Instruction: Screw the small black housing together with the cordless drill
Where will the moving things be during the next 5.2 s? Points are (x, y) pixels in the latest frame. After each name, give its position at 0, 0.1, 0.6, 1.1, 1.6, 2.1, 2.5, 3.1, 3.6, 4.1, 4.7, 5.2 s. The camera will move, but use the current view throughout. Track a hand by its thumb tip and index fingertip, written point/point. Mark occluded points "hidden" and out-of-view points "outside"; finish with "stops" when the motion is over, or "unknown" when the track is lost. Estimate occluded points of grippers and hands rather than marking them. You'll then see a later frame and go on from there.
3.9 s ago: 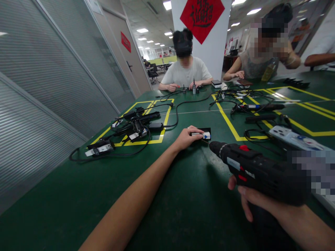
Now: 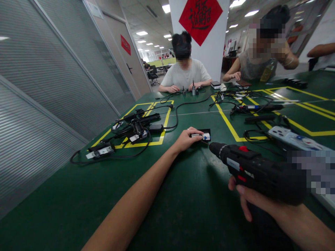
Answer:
right hand: (233, 184)/(232, 179) (232, 185)/(233, 183) (232, 186)/(232, 186) (230, 186)/(232, 188) (232, 186)/(234, 186) (233, 186)/(230, 182) (233, 185)/(230, 181) (233, 186)/(232, 180) (233, 185)/(231, 177) (232, 187)/(230, 182) (232, 185)/(231, 178) (231, 184)/(233, 185)

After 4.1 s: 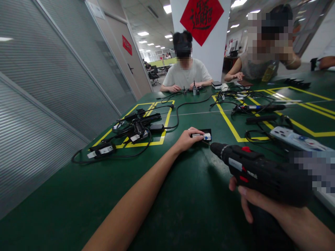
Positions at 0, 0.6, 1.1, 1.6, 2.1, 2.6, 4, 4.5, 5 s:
right hand: (233, 188)/(232, 183) (233, 186)/(232, 179) (232, 186)/(234, 187) (234, 184)/(233, 176) (233, 183)/(235, 186) (233, 186)/(232, 182) (234, 184)/(235, 178) (233, 185)/(235, 183) (232, 185)/(234, 182)

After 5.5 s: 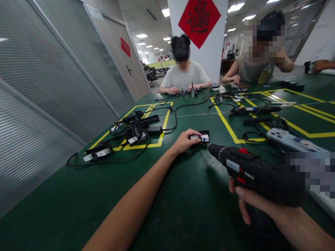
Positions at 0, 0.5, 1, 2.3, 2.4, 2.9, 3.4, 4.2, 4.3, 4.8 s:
right hand: (229, 187)/(231, 187) (230, 188)/(232, 189) (229, 189)/(232, 187) (229, 187)/(233, 188) (229, 187)/(233, 188) (230, 187)/(230, 179) (231, 187)/(232, 188) (230, 186)/(229, 174) (230, 186)/(230, 174) (231, 185)/(230, 180)

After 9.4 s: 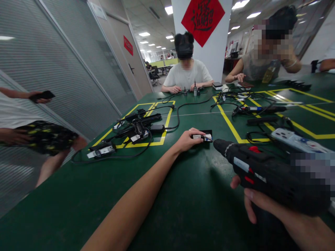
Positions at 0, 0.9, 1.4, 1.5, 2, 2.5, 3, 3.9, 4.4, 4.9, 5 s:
black and red cordless drill: (273, 184) (273, 183) (271, 181) (271, 181) (271, 182) (271, 180) (270, 180) (272, 180) (272, 180) (268, 179) (268, 179)
right hand: (239, 186)/(235, 169) (239, 184)/(235, 161) (236, 183)/(233, 190) (237, 184)/(232, 189) (235, 183)/(235, 188) (237, 184)/(236, 182) (237, 183)/(233, 186) (238, 184)/(235, 184) (241, 181)/(234, 179) (241, 182)/(236, 165) (242, 181)/(238, 158)

